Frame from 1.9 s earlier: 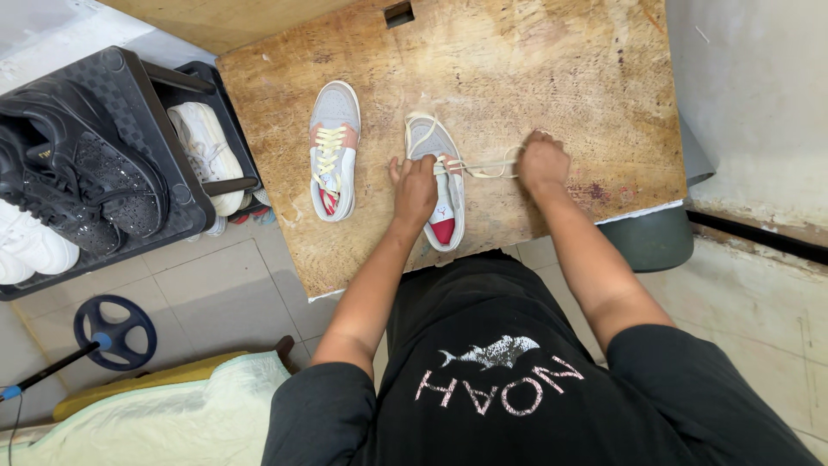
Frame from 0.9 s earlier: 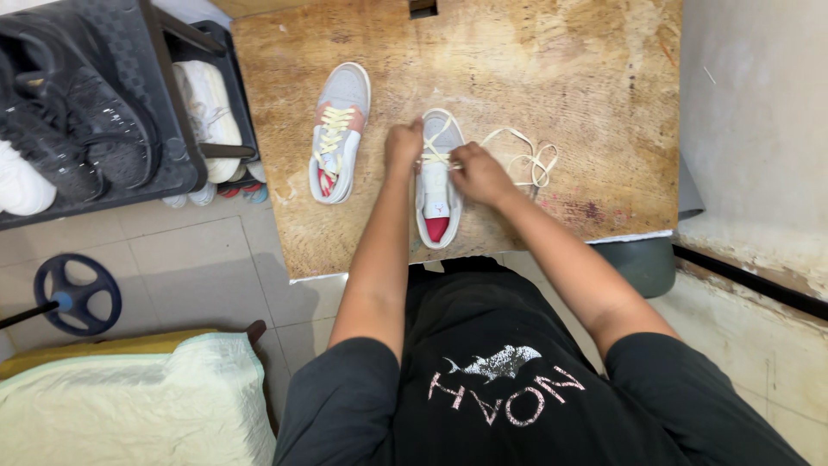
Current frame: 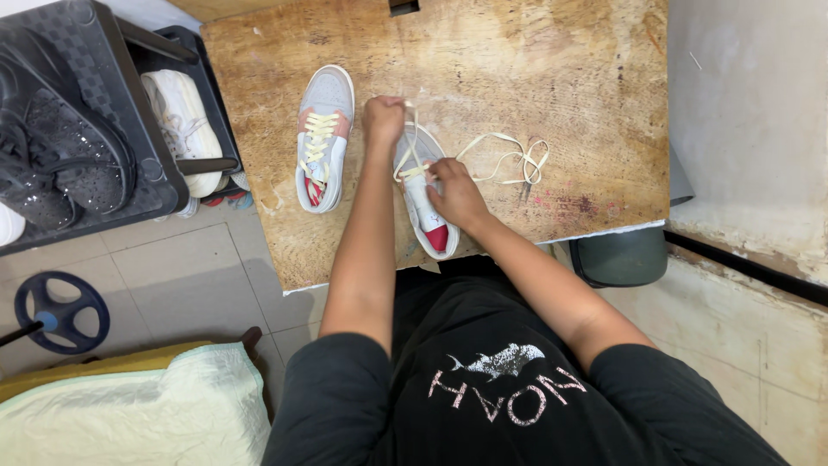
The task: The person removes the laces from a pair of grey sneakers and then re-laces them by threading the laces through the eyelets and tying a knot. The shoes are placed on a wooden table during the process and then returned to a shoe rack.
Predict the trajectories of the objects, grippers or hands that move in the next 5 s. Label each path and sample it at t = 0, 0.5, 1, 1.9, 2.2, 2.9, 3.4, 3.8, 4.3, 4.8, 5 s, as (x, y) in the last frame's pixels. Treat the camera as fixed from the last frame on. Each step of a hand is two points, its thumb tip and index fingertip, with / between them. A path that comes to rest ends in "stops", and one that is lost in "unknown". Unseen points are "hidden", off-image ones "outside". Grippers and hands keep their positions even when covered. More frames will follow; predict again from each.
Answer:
grey and pink sneaker: (424, 189) (414, 208) (417, 220) (415, 235) (414, 243) (404, 253) (404, 253) (404, 253) (404, 253) (412, 237) (412, 236)
cream shoelace: (466, 150) (457, 173) (471, 192) (473, 204) (459, 215) (484, 244) (469, 221) (442, 221) (461, 233) (474, 209) (472, 211)
left hand: (398, 110)/(399, 108) (413, 199)/(387, 173) (408, 214)/(390, 198) (405, 216)/(397, 202) (410, 218)/(399, 200) (472, 209)/(470, 216) (491, 207)/(479, 201) (487, 214)/(489, 219) (445, 223)/(440, 209) (410, 220)/(405, 214) (411, 218)/(406, 212)
right hand: (430, 189)/(432, 174) (449, 187)/(446, 182) (537, 165)/(541, 151) (443, 205)/(443, 203) (448, 204)/(438, 212) (505, 270)/(487, 263) (453, 215)/(446, 211) (446, 230)/(442, 227) (442, 204)/(435, 202) (419, 216)/(420, 214) (418, 211)/(418, 209)

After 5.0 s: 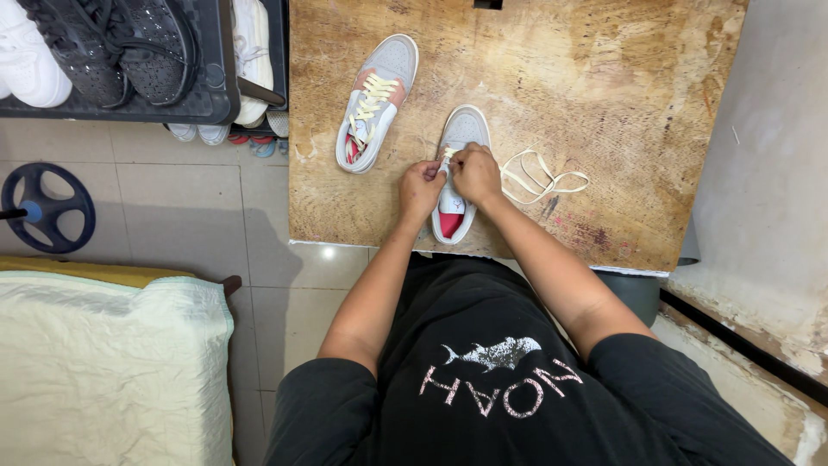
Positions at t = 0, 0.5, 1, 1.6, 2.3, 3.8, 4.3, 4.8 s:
grey and pink sneaker: (458, 175) (456, 167) (453, 162) (447, 148) (444, 144) (447, 149) (443, 154) (438, 158)
cream shoelace: (507, 173) (508, 163) (455, 146) (471, 135) (470, 128) (452, 137) (447, 134) (472, 143)
left hand: (444, 170)/(439, 164) (438, 154)/(435, 154) (361, 77)/(359, 78) (409, 150)/(411, 149) (431, 132)/(438, 123) (377, 147)/(382, 176) (431, 100)/(444, 93) (368, 69)/(382, 102)
right hand: (453, 163)/(453, 162) (449, 167)/(454, 153) (451, 163)/(479, 138) (465, 157)/(481, 167) (461, 149)/(461, 127) (457, 156)/(470, 152) (453, 148)/(457, 121) (395, 108)/(391, 80)

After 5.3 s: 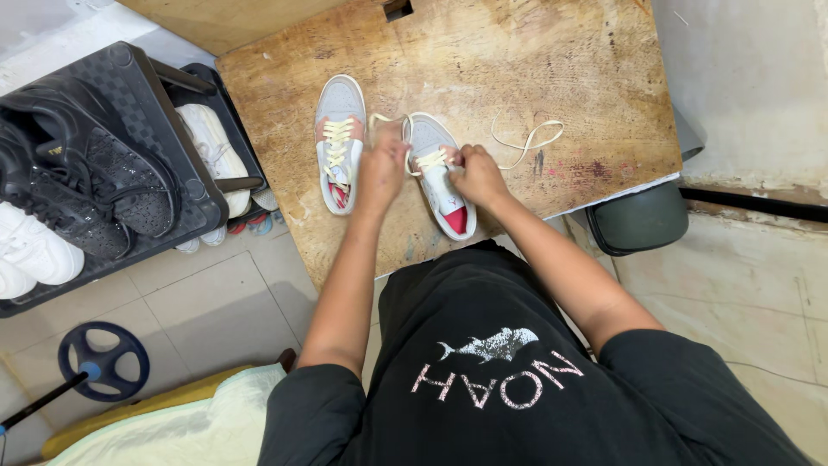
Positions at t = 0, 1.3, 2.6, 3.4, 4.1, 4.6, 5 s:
cream shoelace: (433, 158) (439, 151) (467, 162) (482, 155) (482, 156) (473, 163) (481, 160)
left hand: (405, 143)/(404, 137) (448, 170)/(446, 168) (421, 181)/(402, 172) (430, 175)/(430, 168) (431, 174)/(432, 175) (421, 190)/(405, 179) (430, 186)/(433, 169)
right hand: (454, 173)/(461, 163) (457, 170)/(455, 165) (521, 152)/(523, 148) (453, 173)/(454, 171) (458, 176)/(456, 172) (450, 174)/(452, 173) (458, 176)/(459, 172)

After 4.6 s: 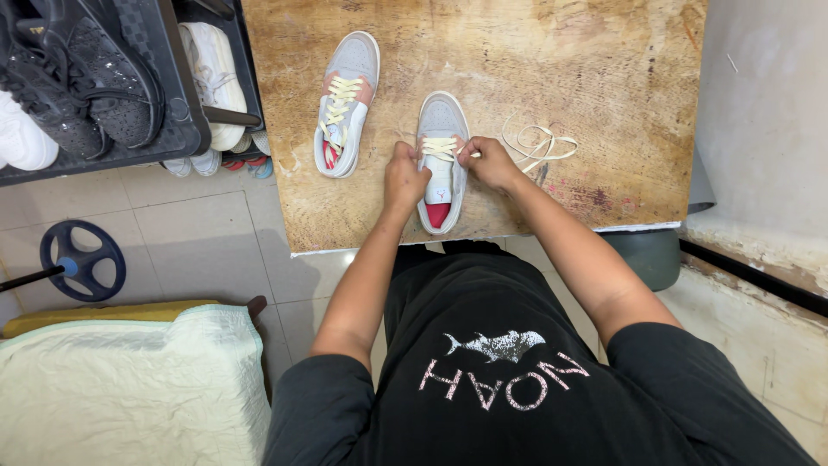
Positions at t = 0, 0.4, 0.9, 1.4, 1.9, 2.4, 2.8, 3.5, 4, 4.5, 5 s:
grey and pink sneaker: (441, 163) (445, 164) (444, 161) (445, 161) (443, 163) (443, 170) (445, 171) (440, 180) stops
cream shoelace: (485, 150) (495, 149) (500, 148) (501, 141) (502, 146) (500, 150) (500, 140) (492, 150) (478, 166) (469, 166) (475, 159)
left hand: (425, 169)/(410, 153) (434, 168)/(441, 149) (450, 160)/(453, 157) (447, 159)/(448, 150) (447, 163)/(452, 153) (457, 156)/(454, 140) (477, 128)/(473, 135) (503, 99)/(501, 122) (424, 82)/(434, 100) (456, 124)/(503, 108) (427, 122)/(421, 116)
right hand: (458, 157)/(461, 157) (467, 162)/(468, 157) (463, 154)/(466, 165) (476, 165)/(467, 156) (463, 150)/(460, 145) (464, 140)/(464, 139) (465, 158)/(458, 151) (486, 135)/(476, 137) (508, 154)/(511, 115) (476, 113)/(454, 132) (495, 104)/(495, 99)

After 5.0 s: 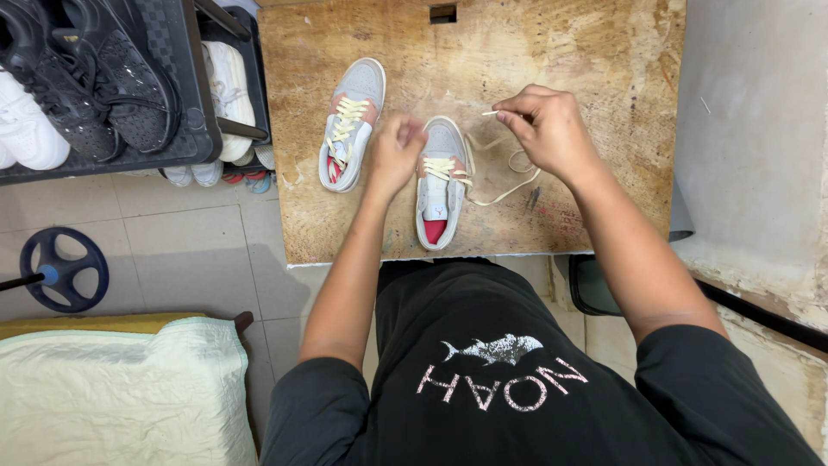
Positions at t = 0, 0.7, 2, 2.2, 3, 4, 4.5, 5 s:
grey and pink sneaker: (441, 184) (446, 176) (439, 150) (435, 149) (431, 152) (424, 152) (431, 158) (437, 147)
cream shoelace: (479, 166) (494, 164) (456, 137) (447, 138) (446, 137) (407, 136) (364, 141) (417, 137)
left hand: (432, 129)/(426, 123) (427, 173)/(428, 173) (417, 153)/(426, 134) (395, 153)/(396, 157) (417, 154)/(420, 149) (385, 150)/(380, 170) (270, 160)/(319, 161) (239, 9)/outside
right hand: (499, 114)/(499, 109) (442, 174)/(443, 172) (448, 171)/(474, 164) (451, 165)/(467, 172) (439, 161)/(433, 149) (444, 168)/(457, 166) (447, 186)/(445, 178) (445, 174)/(447, 167)

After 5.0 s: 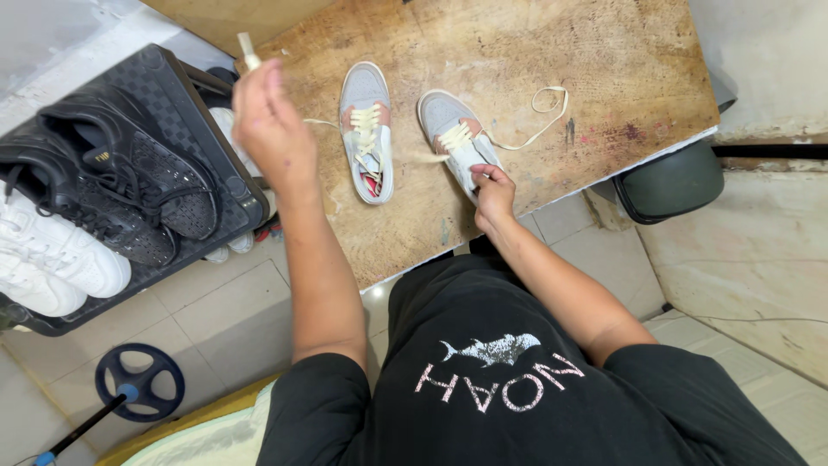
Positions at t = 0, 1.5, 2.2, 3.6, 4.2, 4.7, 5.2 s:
grey and pink sneaker: (461, 149) (440, 155) (438, 157) (433, 156) (431, 154) (430, 157) (431, 163)
left hand: (271, 77)/(277, 64) (434, 164)/(430, 166) (436, 158)/(434, 159) (432, 154)/(429, 153) (442, 151)/(438, 151) (441, 174)/(429, 148) (435, 181)/(404, 157)
right hand: (473, 173)/(472, 165) (456, 167)/(461, 137) (453, 168)/(449, 142) (457, 168)/(468, 157) (454, 154)/(454, 145) (493, 130)/(488, 126) (457, 163)/(455, 153)

